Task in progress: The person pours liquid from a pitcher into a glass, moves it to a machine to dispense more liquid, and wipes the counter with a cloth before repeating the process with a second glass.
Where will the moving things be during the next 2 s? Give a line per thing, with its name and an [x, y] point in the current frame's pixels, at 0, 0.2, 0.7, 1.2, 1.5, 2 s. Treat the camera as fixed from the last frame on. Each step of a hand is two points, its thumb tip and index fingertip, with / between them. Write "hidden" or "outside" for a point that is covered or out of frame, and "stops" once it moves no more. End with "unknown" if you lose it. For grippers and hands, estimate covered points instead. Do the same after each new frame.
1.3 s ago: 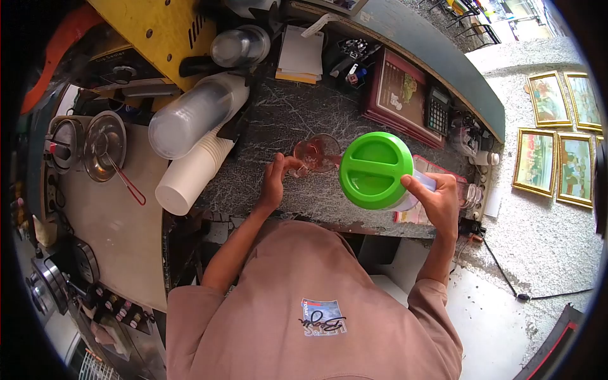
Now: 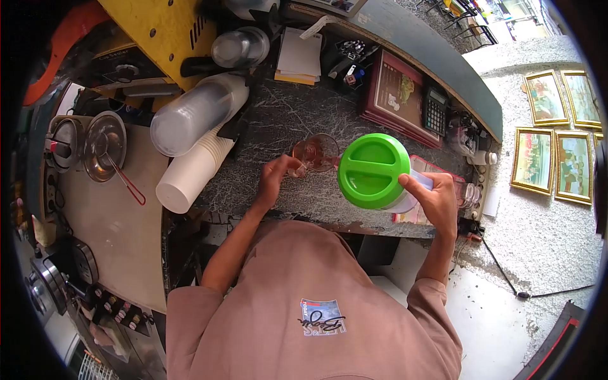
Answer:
left hand: [285, 156]/[300, 165] [272, 150]/[296, 160] [278, 152]/[298, 162] [303, 169]/[301, 168] stops

